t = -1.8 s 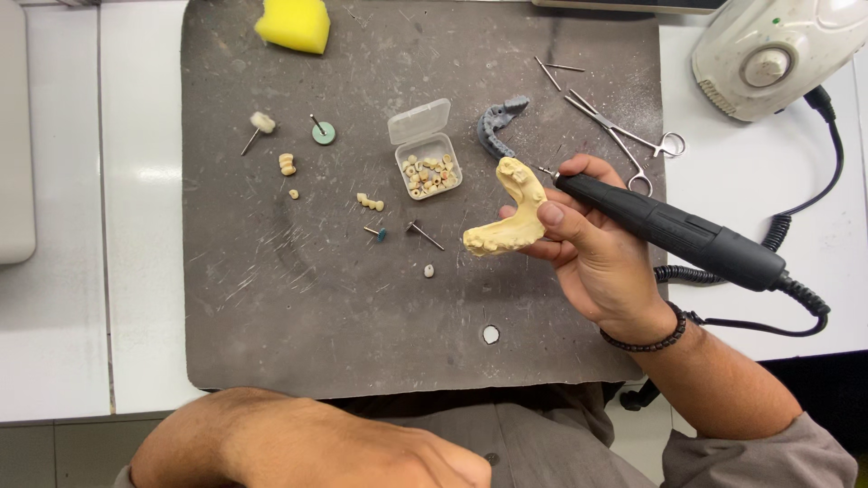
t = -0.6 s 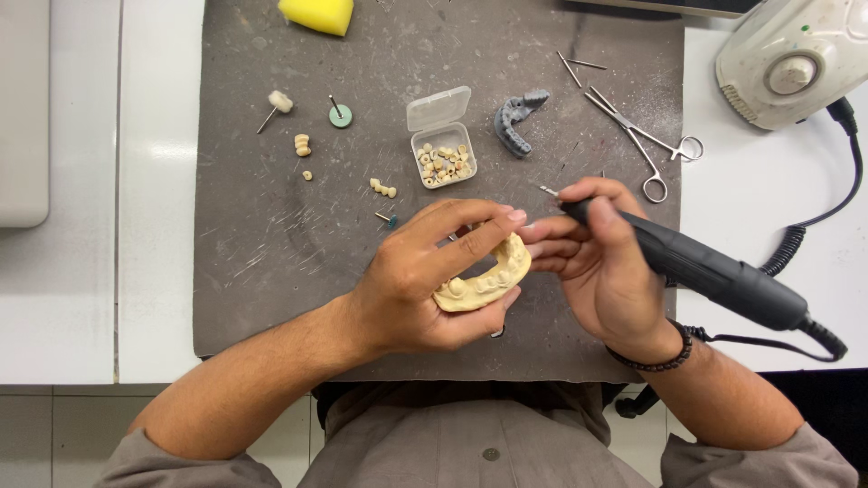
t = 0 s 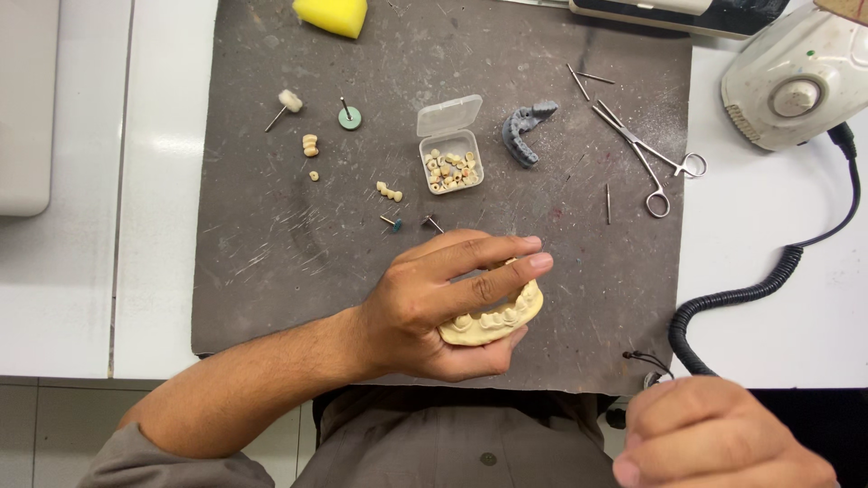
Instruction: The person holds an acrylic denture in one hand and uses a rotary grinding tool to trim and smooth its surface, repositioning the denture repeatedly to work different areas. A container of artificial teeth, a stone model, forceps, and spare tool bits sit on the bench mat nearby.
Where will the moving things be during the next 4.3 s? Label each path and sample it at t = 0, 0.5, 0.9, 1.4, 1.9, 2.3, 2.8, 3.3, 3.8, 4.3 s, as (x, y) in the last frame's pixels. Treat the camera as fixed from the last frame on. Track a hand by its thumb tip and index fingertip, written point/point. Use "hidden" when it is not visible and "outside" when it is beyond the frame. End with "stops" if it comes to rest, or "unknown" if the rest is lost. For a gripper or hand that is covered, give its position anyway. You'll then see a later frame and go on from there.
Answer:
black corded rotary grinding handpiece: (711, 333) (749, 419) (693, 419) (664, 425) stops
right hand: (656, 485)/(654, 475) (676, 425)/(634, 364) (568, 362)/(598, 339) (554, 359)/(592, 337) stops

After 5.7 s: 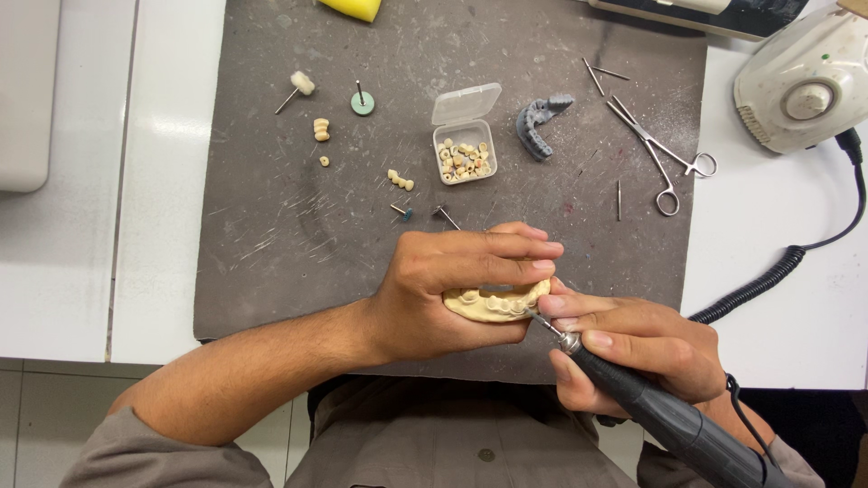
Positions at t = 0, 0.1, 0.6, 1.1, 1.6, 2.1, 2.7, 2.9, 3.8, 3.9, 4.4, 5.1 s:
cream-colored denture arch: (502, 306) (502, 307) (505, 317) (507, 329) (502, 303) (501, 303) (500, 304) (501, 303) (500, 304) (501, 305) (504, 322) (503, 321)
black corded rotary grinding handpiece: (670, 418) (670, 418) (697, 403) (701, 417) (649, 424) (652, 423) (654, 421) (655, 420) (655, 422) (657, 423) (664, 429) (651, 431)
left hand: (526, 322)/(546, 268) (524, 323)/(546, 267) (531, 333)/(549, 273) (538, 347)/(555, 285) (531, 318)/(542, 256) (532, 317)/(543, 258) (531, 317)/(544, 259) (530, 317)/(544, 260) (530, 321)/(543, 260) (530, 322)/(543, 262) (536, 330)/(545, 273) (538, 331)/(544, 269)
right hand: (553, 356)/(594, 329) (553, 356)/(594, 328) (601, 329)/(646, 303) (606, 358)/(656, 329) (548, 355)/(590, 331) (546, 354)/(591, 328) (547, 358)/(591, 329) (547, 358)/(591, 329) (546, 359)/(593, 330) (549, 357)/(595, 332) (557, 369)/(606, 351) (545, 367)/(594, 347)

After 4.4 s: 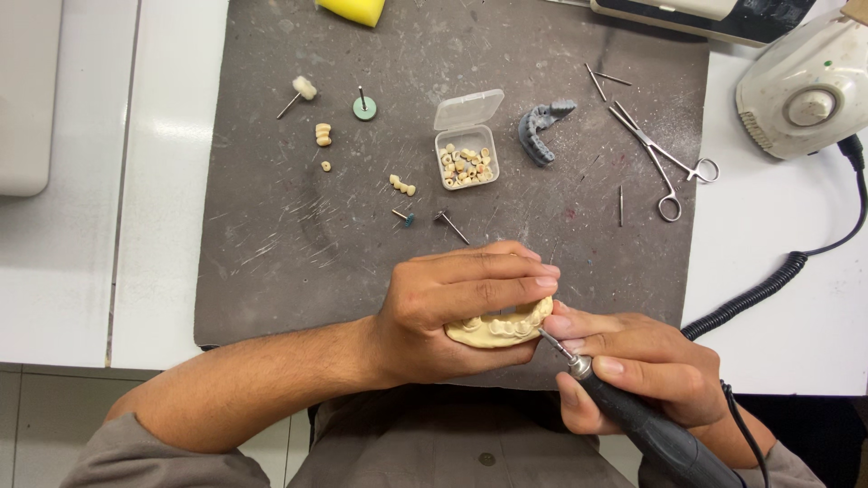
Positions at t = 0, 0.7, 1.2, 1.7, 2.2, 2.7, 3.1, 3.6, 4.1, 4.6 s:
cream-colored denture arch: (506, 328) (505, 327) (505, 324) (503, 321) (504, 291) (514, 306) (517, 317) stops
black corded rotary grinding handpiece: (666, 436) (653, 439) (654, 438) (653, 435) (663, 420) (697, 404) (674, 426) (656, 421) (667, 423) (668, 423)
left hand: (538, 336)/(547, 280) (540, 337)/(546, 275) (539, 333)/(546, 275) (535, 331)/(544, 270) (537, 303)/(544, 228) (514, 319)/(542, 242) (513, 334)/(547, 260) (515, 327)/(541, 248) stops
right hand: (558, 374)/(608, 358) (546, 372)/(596, 354) (547, 373)/(594, 350) (544, 367)/(594, 348) (561, 349)/(605, 326) (605, 324)/(646, 300) (570, 361)/(618, 339) (557, 345)/(600, 324) stops

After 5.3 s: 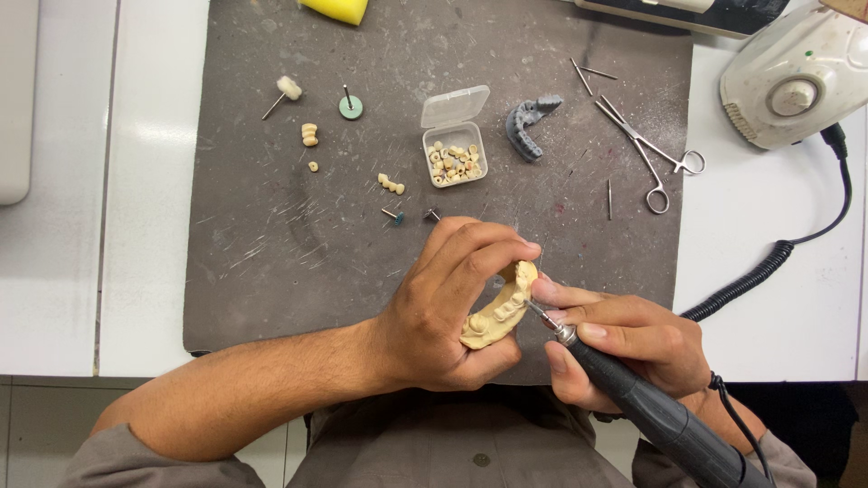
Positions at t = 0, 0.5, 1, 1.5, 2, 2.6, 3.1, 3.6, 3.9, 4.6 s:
cream-colored denture arch: (506, 312) (505, 312) (504, 313) (504, 314) (506, 315) (505, 315) (498, 376) (505, 366) (504, 363) (500, 356)
black corded rotary grinding handpiece: (660, 415) (660, 415) (659, 416) (660, 416) (661, 417) (660, 419) (687, 420) (674, 443) stops
left hand: (506, 326)/(527, 250) (505, 328)/(527, 249) (503, 324)/(527, 249) (506, 327)/(527, 250) (503, 326)/(527, 250) (505, 325)/(527, 252) (495, 389)/(535, 311) (501, 380)/(548, 299) (493, 374)/(551, 293) (492, 367)/(545, 288)
right hand: (552, 345)/(593, 319) (552, 346)/(591, 320) (551, 343)/(593, 320) (550, 346)/(592, 320) (549, 348)/(592, 323) (551, 352)/(591, 329) (598, 367)/(649, 341) (568, 407)/(622, 382) (562, 404)/(608, 378) (563, 397)/(610, 374)

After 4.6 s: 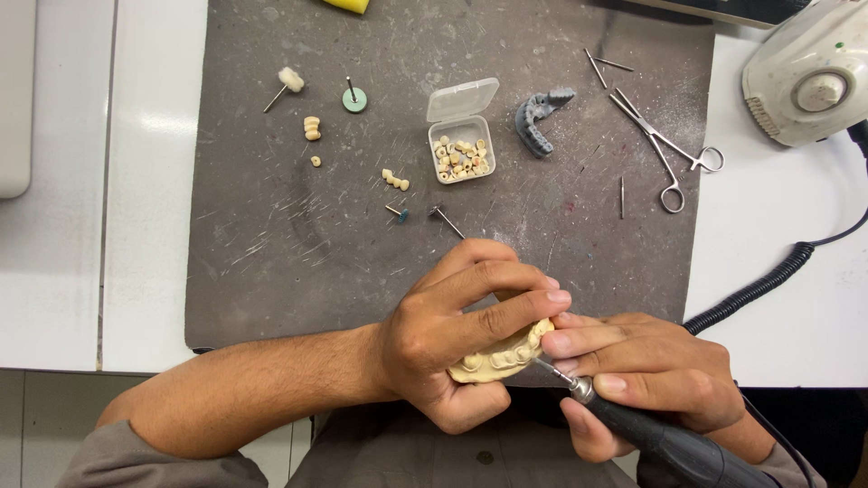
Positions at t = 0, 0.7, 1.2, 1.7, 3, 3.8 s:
cream-colored denture arch: (506, 358) (507, 303) (508, 307) (508, 308) (510, 317) (508, 318)
black corded rotary grinding handpiece: (681, 447) (680, 401) (675, 408) (675, 406) (683, 416) (683, 413)
left hand: (497, 367)/(554, 290) (528, 327)/(517, 241) (533, 333)/(517, 247) (535, 331)/(516, 249) (540, 339)/(516, 257) (540, 336)/(516, 259)
right hand: (570, 399)/(619, 378) (554, 328)/(592, 299) (551, 329)/(591, 306) (551, 330)/(587, 304) (556, 345)/(600, 315) (552, 344)/(596, 315)

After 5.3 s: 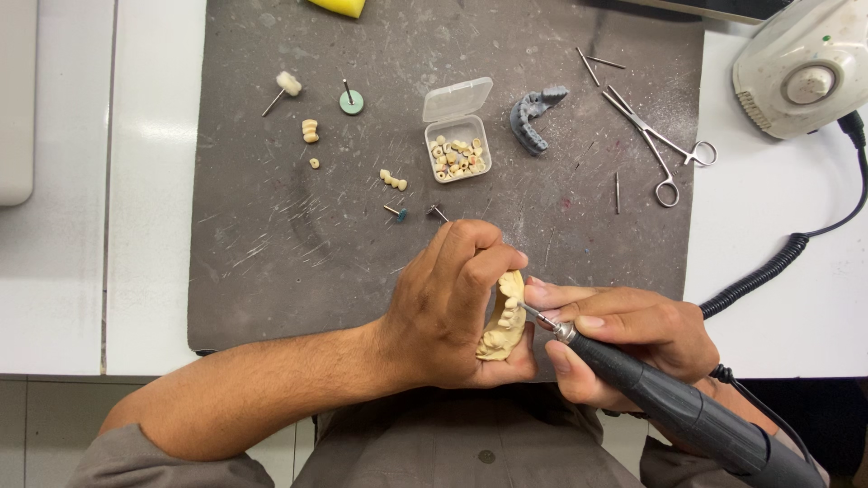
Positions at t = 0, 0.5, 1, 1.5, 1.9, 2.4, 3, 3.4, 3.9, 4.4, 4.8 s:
cream-colored denture arch: (509, 319) (509, 319) (512, 340) (512, 369) (515, 371) (516, 338) stops
black corded rotary grinding handpiece: (684, 405) (683, 405) (687, 428) (685, 448) (680, 447) (674, 423) stops
left hand: (539, 337)/(516, 258) (545, 341)/(514, 260) (537, 357)/(528, 286) (536, 393)/(535, 325) (542, 396)/(535, 318) (549, 357)/(519, 275) stops
right hand: (551, 344)/(593, 311) (550, 345)/(593, 312) (560, 379)/(602, 351) (563, 418)/(610, 388) (562, 413)/(610, 386) (558, 373)/(600, 343) stops

